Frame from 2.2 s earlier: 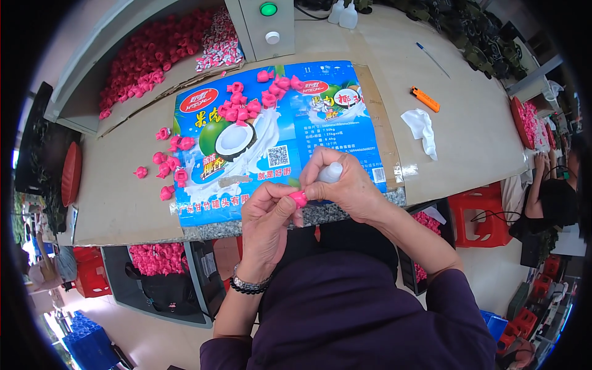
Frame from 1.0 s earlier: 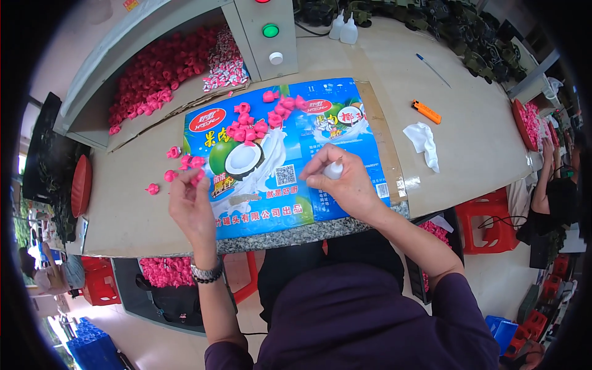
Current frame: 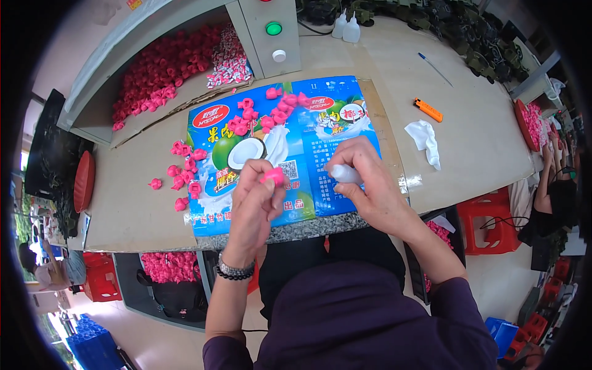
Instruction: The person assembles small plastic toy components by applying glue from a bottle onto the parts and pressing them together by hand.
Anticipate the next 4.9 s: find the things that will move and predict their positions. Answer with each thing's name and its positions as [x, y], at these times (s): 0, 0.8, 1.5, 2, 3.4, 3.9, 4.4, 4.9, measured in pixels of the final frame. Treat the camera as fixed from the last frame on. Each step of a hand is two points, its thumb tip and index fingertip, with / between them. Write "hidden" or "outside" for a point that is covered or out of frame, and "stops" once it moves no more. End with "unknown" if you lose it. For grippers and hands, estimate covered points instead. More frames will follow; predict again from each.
small white glue bottle: [345, 174] [329, 196] [328, 196] [332, 190] [344, 109] [337, 122] [339, 189] [338, 184]
pink plastic toy part: [274, 177] [286, 214] [286, 211] [286, 203] [285, 209] [289, 208] [295, 201] [300, 206]
left hand: [273, 177]/[272, 172] [271, 198]/[293, 209] [267, 197]/[292, 207] [279, 204]/[283, 197] [273, 210]/[288, 204] [275, 209]/[289, 202] [287, 202]/[290, 195] [299, 207]/[298, 199]
right hand: [340, 185]/[336, 165] [340, 195]/[336, 187] [338, 197]/[336, 188] [347, 192]/[342, 181] [343, 118]/[341, 115] [336, 124]/[333, 120] [308, 198]/[313, 190] [310, 204]/[316, 194]

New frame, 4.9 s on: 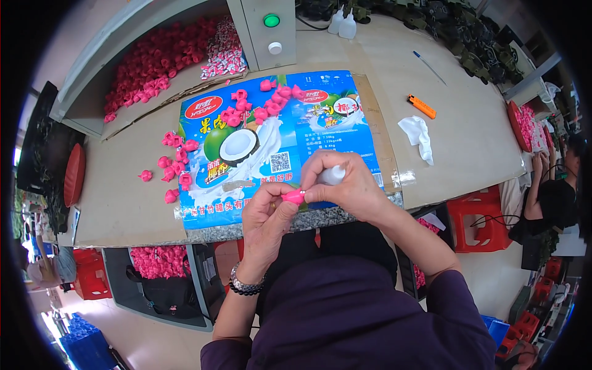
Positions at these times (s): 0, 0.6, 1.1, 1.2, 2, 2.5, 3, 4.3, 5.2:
small white glue bottle: [331, 176] [332, 172] [332, 168] [332, 168] [322, 166] [330, 162] [334, 167] [342, 178] [329, 182]
pink plastic toy part: [292, 197] [298, 196] [297, 196] [297, 196] [255, 184] hidden hidden hidden hidden
pink plastic toy part: [234, 119] [234, 119] [234, 119] [234, 119] [234, 119] hidden hidden [289, 195] [292, 203]
left hand: [292, 199]/[291, 191] [301, 200]/[299, 194] [299, 200]/[297, 195] [300, 200]/[297, 195] [256, 186]/[251, 183] [213, 131]/[223, 115] [232, 135]/[233, 128] [285, 198]/[292, 184] [274, 197]/[297, 195]

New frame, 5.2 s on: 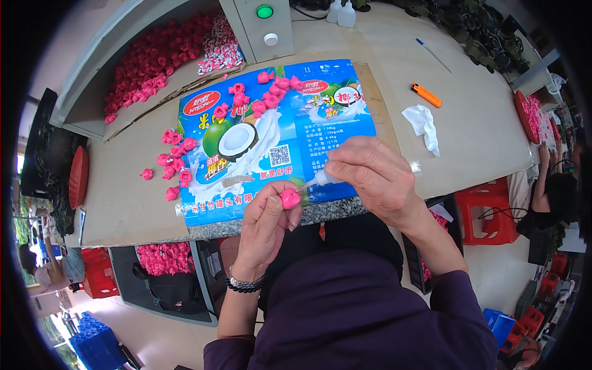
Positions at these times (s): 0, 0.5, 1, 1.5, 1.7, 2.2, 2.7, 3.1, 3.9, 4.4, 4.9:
small white glue bottle: [329, 176] [333, 176] [331, 179] [329, 182] [331, 179] [368, 93] [339, 95] [334, 175] [331, 169] stops
tiny pink and white toy insert: hidden hidden hidden hidden hidden hidden hidden [298, 181] [306, 193] hidden hidden
left hand: [273, 192]/[297, 189] [282, 197]/[286, 186] [290, 207]/[276, 192] [292, 205]/[273, 196] [293, 205]/[274, 195] [287, 208]/[281, 195] [282, 200]/[282, 189] [286, 196]/[282, 183] [299, 201]/[297, 189] [298, 196]/[296, 187] unknown

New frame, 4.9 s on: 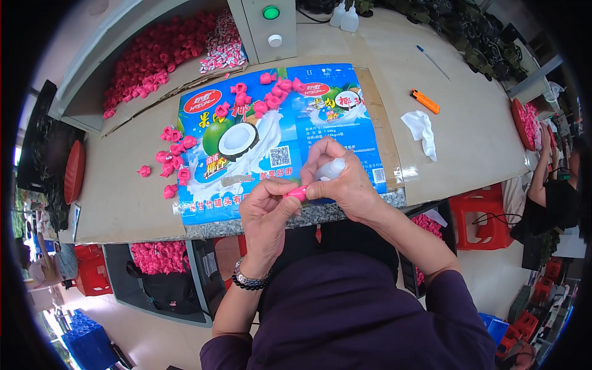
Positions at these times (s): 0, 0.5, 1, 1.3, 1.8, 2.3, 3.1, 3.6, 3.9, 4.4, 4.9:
small white glue bottle: [330, 169] [322, 166] [325, 158] [327, 158] [326, 156] [343, 166] [321, 183] [329, 178] stops
pink plastic toy part: [296, 194] [287, 188] [245, 158] [222, 142] [191, 119] stops
pink plastic toy part: [221, 110] [221, 110] [221, 110] [225, 108] [242, 130] [283, 194] [278, 202] [276, 190] [278, 191] [271, 191] [272, 189]
right hand: [300, 194]/[311, 163] [294, 187]/[301, 160] [298, 169]/[301, 156] [300, 168]/[303, 155] [314, 168]/[315, 141] [343, 175]/[345, 154] [332, 182]/[328, 174] [339, 179]/[337, 167] [338, 181]/[335, 166] [334, 182]/[333, 171] [336, 181]/[334, 165]

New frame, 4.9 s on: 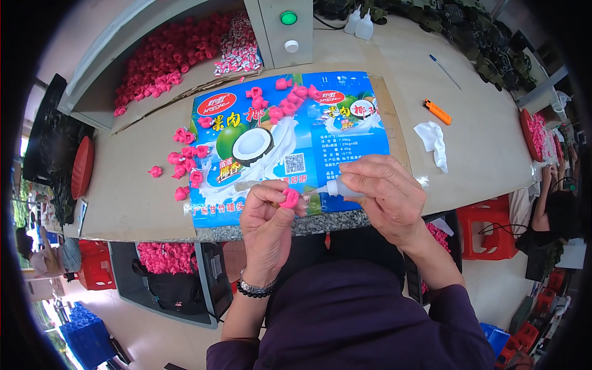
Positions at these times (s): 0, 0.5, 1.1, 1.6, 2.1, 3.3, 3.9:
small white glue bottle: [341, 188] [378, 107] [359, 123] [359, 178] [351, 200] [353, 173] [357, 176]
pink plastic toy part: [289, 198] [292, 194] [290, 191] [299, 197] [307, 205] [300, 212] [301, 214]
tiny pink and white toy insert: hidden hidden hidden [325, 185] [316, 201] hidden hidden
left hand: [291, 206]/[280, 198] [288, 201]/[284, 193] [287, 197]/[285, 187] [294, 200]/[295, 191] [306, 207]/[304, 196] [317, 197]/[319, 192] [323, 197]/[321, 191]
right hand: [350, 191]/[350, 176] [366, 114]/[371, 105] [345, 128]/[348, 121] [326, 190]/[328, 181] [318, 210]/[327, 197] [318, 200]/[336, 167] [320, 201]/[340, 171]

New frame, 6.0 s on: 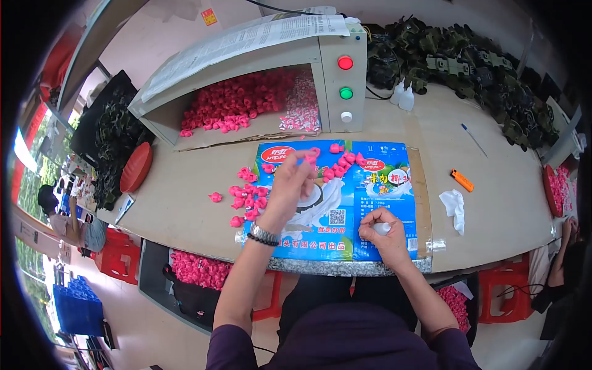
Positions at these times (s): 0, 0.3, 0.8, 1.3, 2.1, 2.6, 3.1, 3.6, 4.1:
small white glue bottle: [381, 228] [393, 227] [389, 223] [380, 236] [369, 239] [375, 239] [373, 241] [370, 243] [415, 190]
pink plastic toy part: [310, 158] [339, 211] [323, 229] [331, 245] [329, 249] [332, 245] [331, 247] [330, 247] [335, 249]
left hand: [312, 166]/[314, 156] [326, 207]/[335, 197] [317, 230]/[326, 221] [316, 238]/[341, 243] [314, 241]/[340, 246] [334, 251]/[333, 238] [337, 257]/[328, 242] [339, 256]/[327, 243] [337, 259]/[332, 245]
right hand: [360, 232]/[364, 224] [376, 235]/[386, 210] [386, 230]/[391, 211] [385, 241]/[386, 230] [377, 241]/[376, 233] [380, 243]/[382, 234] [379, 245]/[380, 236] [376, 248]/[378, 238] [402, 193]/[408, 185]

